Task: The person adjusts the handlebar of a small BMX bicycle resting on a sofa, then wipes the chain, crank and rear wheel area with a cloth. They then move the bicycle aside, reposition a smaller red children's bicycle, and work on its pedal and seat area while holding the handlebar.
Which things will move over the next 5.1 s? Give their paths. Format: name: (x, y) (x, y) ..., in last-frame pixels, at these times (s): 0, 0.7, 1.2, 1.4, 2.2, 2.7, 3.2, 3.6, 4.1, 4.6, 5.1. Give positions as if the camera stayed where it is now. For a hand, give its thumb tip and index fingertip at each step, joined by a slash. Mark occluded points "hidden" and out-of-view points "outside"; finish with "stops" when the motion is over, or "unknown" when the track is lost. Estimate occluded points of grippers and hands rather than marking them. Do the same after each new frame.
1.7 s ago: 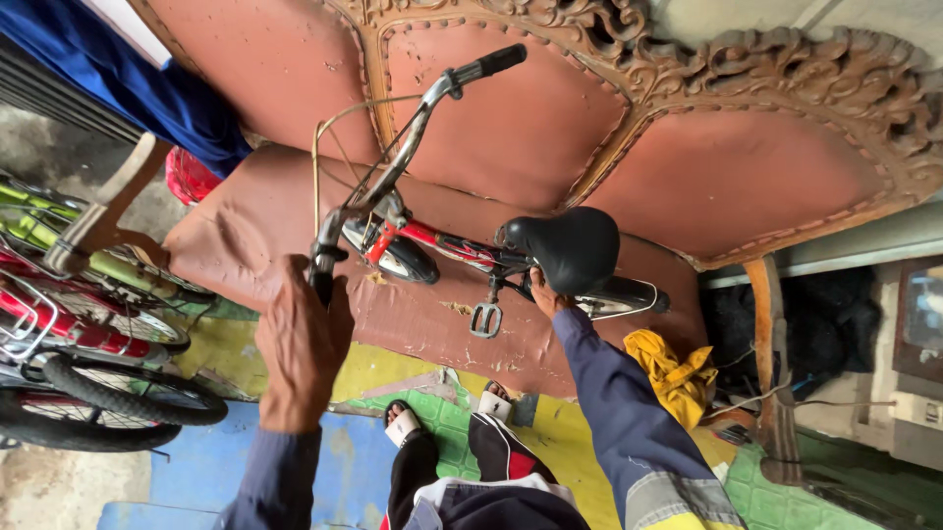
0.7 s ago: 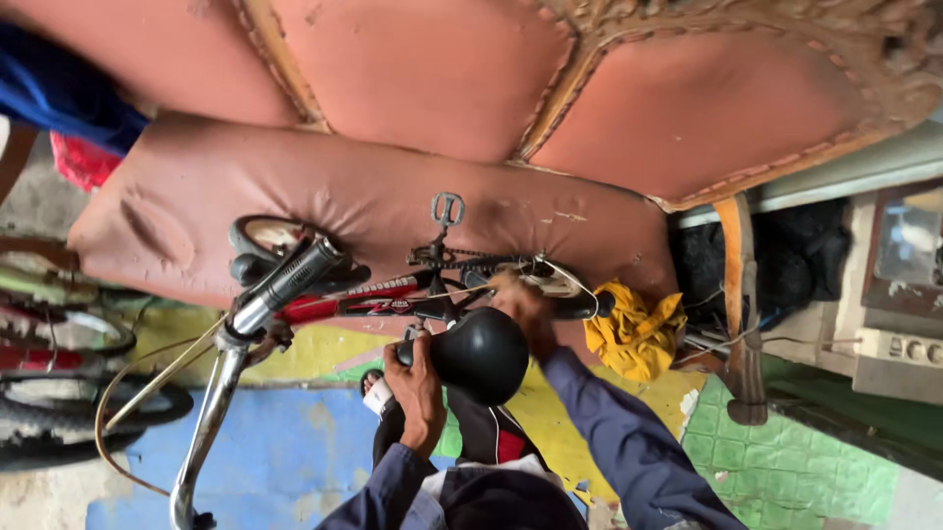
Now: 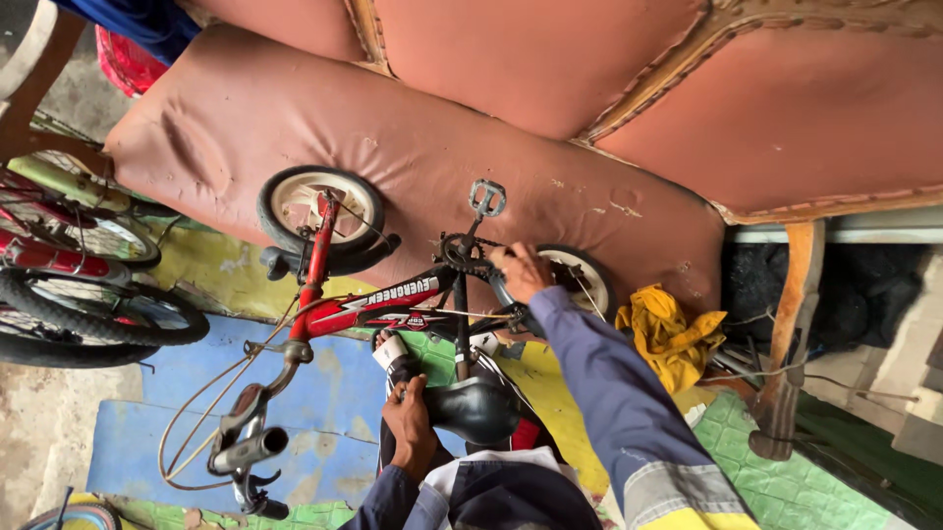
small red children's bicycle with black saddle: (401, 294) (400, 304) (391, 306) (382, 309) (396, 300) (406, 291) (407, 289) (413, 285) (410, 278) (406, 259) (408, 278)
small brownish rag: (501, 258) (532, 265) (436, 291) (410, 281) (381, 321) (568, 273) (588, 263) (556, 282) (543, 301) (525, 266) (516, 307)
left hand: (419, 370)/(414, 393) (418, 381)/(414, 402) (424, 379)/(420, 400) (424, 380)/(421, 402) (430, 379)/(431, 395) (433, 369)/(428, 389) (433, 364)/(431, 383) (438, 355)/(437, 374) (454, 333)/(459, 346) (398, 302)/(343, 257) (319, 285)/(296, 278)
right hand: (509, 269)/(496, 255) (529, 268)/(520, 266) (447, 296)/(432, 295) (410, 293)/(403, 281) (404, 328)/(388, 321) (571, 264)/(570, 256) (588, 262)/(587, 264) (566, 282)/(550, 275) (553, 313)/(533, 299) (540, 270)/(526, 266) (532, 313)/(530, 307)

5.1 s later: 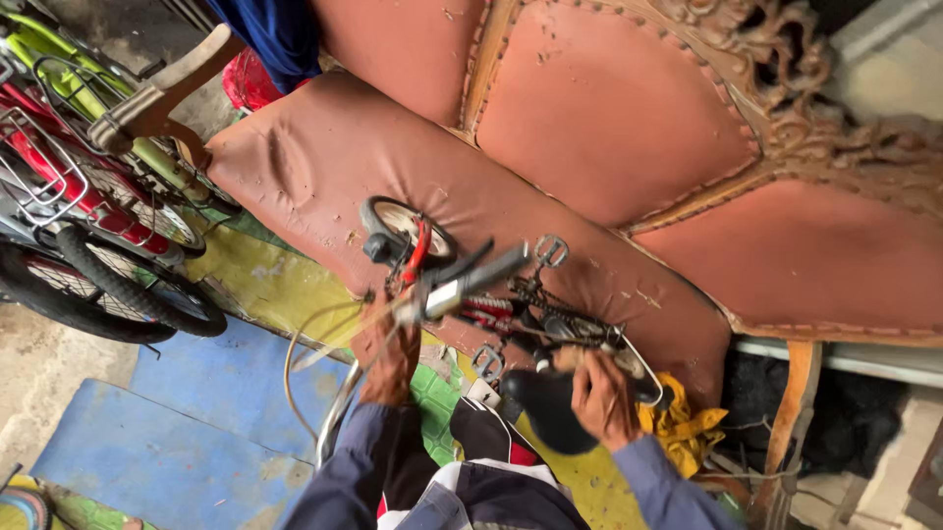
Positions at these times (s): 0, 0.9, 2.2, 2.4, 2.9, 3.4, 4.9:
small red children's bicycle with black saddle: (483, 311) (417, 311) (466, 308) (488, 287) (520, 279) (483, 307) (17, 529)
small brownish rag: (569, 356) (415, 238) (526, 318) (630, 317) (663, 295) hidden hidden
left hand: (408, 300)/(388, 289) (385, 335)/(383, 352) (415, 299)/(407, 287) (441, 239)/(434, 242) (534, 279)/(517, 223) (418, 302)/(403, 304) outside
right hand: (583, 364)/(581, 359) (416, 247)/(415, 244) (533, 285)/(526, 274) (622, 320)/(629, 307) (641, 289)/(658, 288) (623, 331)/(631, 325) (193, 396)/(214, 380)

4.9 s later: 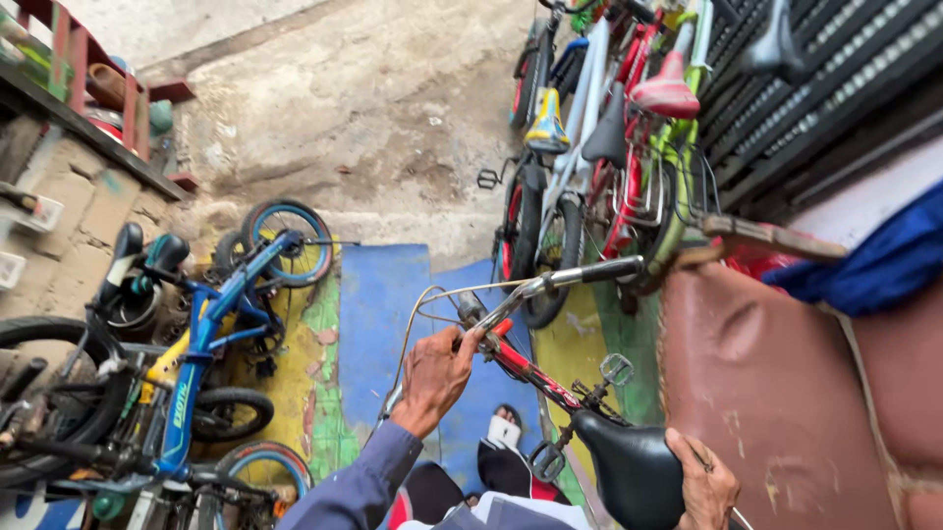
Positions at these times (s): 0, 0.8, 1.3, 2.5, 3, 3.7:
small red children's bicycle with black saddle: (542, 383) (420, 205) (408, 125) (453, 89) (462, 107) (486, 86)
left hand: (478, 330)/(464, 352) (359, 136)/(347, 157) (363, 44)/(350, 64) (454, 45)/(439, 56) (461, 61)/(445, 69) (490, 40)/(475, 47)
right hand: (671, 436)/(674, 435) (522, 275)/(529, 281) (480, 204)/(483, 213) (469, 143)/(467, 155) (482, 168)/(480, 179) (504, 144)/(498, 147)

